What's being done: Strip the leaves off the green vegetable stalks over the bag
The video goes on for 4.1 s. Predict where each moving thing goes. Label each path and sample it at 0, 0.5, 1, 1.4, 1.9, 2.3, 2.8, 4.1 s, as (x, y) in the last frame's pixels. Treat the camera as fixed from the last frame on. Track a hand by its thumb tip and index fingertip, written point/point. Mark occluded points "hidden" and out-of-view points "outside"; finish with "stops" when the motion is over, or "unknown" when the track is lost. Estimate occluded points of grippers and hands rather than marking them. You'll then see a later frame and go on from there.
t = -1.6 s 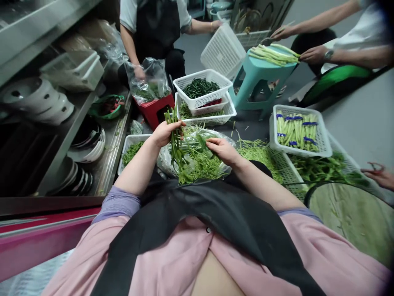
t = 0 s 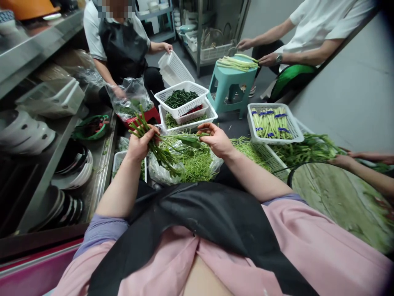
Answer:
bunch of leafy green stalks: (153, 144) (145, 141) (157, 150) (155, 146) (156, 148) (141, 143) (148, 148) (149, 151)
left hand: (156, 129)/(156, 132) (138, 119)/(138, 126) (153, 131)/(151, 135) (151, 128)/(150, 132) (157, 133)/(156, 136) (127, 119)/(129, 128) (137, 124)/(138, 132) (144, 124)/(143, 132)
right hand: (199, 139)/(199, 129) (206, 135)/(205, 132) (193, 136)/(191, 134) (197, 146)/(195, 144) (184, 148)/(182, 151) (203, 158)/(201, 158) (179, 151)/(178, 149) (178, 152)/(179, 156)

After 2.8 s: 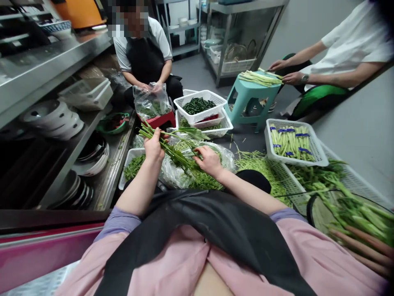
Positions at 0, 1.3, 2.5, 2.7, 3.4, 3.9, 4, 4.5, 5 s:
bunch of leafy green stalks: (166, 148) (167, 151) (180, 155) (182, 154) (182, 157) (185, 157) (182, 156) stops
left hand: (161, 124)/(160, 132) (167, 125)/(165, 132) (185, 135)/(182, 139) (193, 138)/(189, 142) (195, 143)/(191, 145) (196, 139)/(190, 142) (193, 136)/(187, 139) (186, 136)/(182, 138) (185, 137)/(182, 139)
right hand: (194, 155)/(194, 153) (194, 156)/(194, 160) (213, 145)/(216, 151) (213, 140)/(213, 143) (200, 153)/(201, 156) unknown

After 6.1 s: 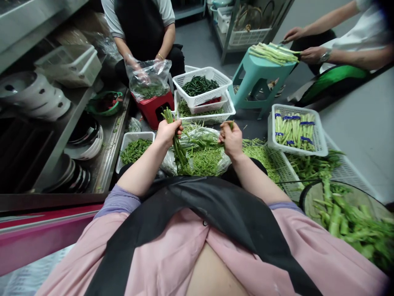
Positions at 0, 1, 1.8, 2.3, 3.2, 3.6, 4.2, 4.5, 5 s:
bunch of leafy green stalks: (176, 143) (181, 144) (177, 141) (164, 134) (162, 134) (167, 132) (165, 132) (155, 130) (139, 126)
left hand: (183, 120)/(178, 123) (193, 128)/(189, 130) (189, 117)/(188, 123) (165, 101)/(168, 110) (165, 100)/(165, 109) (174, 103)/(170, 110) (173, 103)/(170, 113) (153, 92)/(152, 106) (111, 85)/(119, 101)

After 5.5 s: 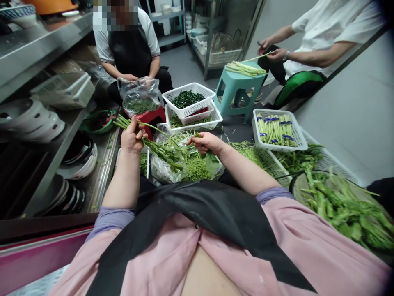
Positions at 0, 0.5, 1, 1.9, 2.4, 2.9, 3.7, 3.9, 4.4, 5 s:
bunch of leafy green stalks: (150, 143) (152, 142) (142, 142) (167, 152) (174, 155) (172, 152) (181, 153) (179, 157) (160, 158) (166, 158)
left hand: (135, 110)/(138, 122) (139, 111)/(142, 122) (129, 112)/(132, 122) (173, 127)/(169, 134) (186, 136)/(181, 138) (189, 134)/(182, 138) (196, 141)/(189, 144) (197, 150)/(193, 148) (168, 143)/(167, 143) (177, 144)/(176, 147)
right hand: (190, 140)/(188, 144) (186, 151)/(188, 148) (201, 162)/(199, 157) (200, 143)/(203, 146) (190, 146)/(189, 149) (201, 141)/(203, 144) (207, 145)/(209, 149) (227, 136)/(228, 140) (198, 148)/(196, 148) (193, 144)/(194, 144)

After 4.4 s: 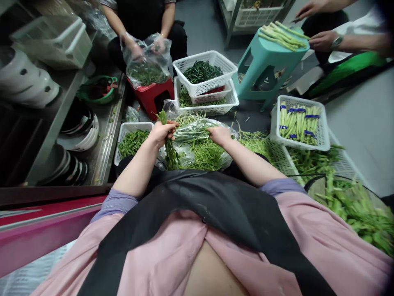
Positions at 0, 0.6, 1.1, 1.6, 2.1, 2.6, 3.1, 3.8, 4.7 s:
bunch of leafy green stalks: (168, 141) (174, 143) (179, 133) (177, 137) (171, 129) (184, 141) (180, 139) stops
left hand: (179, 126)/(178, 125) (189, 128)/(187, 131) (191, 105)/(184, 110) (187, 109)/(184, 112) (180, 98)/(173, 107) (203, 131)/(203, 129) (198, 123)/(194, 124) (200, 123)/(196, 125) (198, 127)/(196, 128)
right hand: (210, 134)/(207, 134) (204, 130)/(206, 130) (211, 147)/(212, 143) (209, 132)/(211, 132) (210, 146)/(211, 145) (211, 136)/(212, 134) (211, 143)/(212, 140) (207, 141)/(208, 140) (210, 145)/(213, 139)

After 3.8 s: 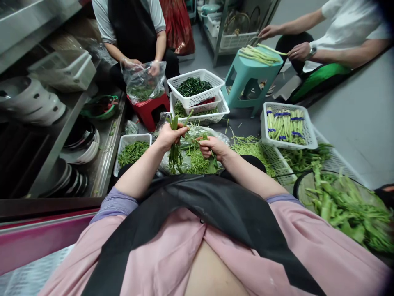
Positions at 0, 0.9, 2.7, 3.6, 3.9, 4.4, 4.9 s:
bunch of leafy green stalks: (175, 146) (174, 145) (196, 147) (170, 134) (186, 136) (173, 142) (171, 137)
left hand: (190, 129)/(186, 130) (189, 132)/(187, 133) (198, 162)/(201, 161) (161, 117)/(161, 120) (180, 120)/(178, 122) (169, 111)/(168, 120) (171, 113)/(168, 116)
right hand: (196, 144)/(199, 143) (203, 149)/(205, 144) (200, 126)/(200, 126) (183, 144)/(182, 147) (203, 144)/(199, 145) (208, 134)/(207, 135) (205, 139)/(203, 134)

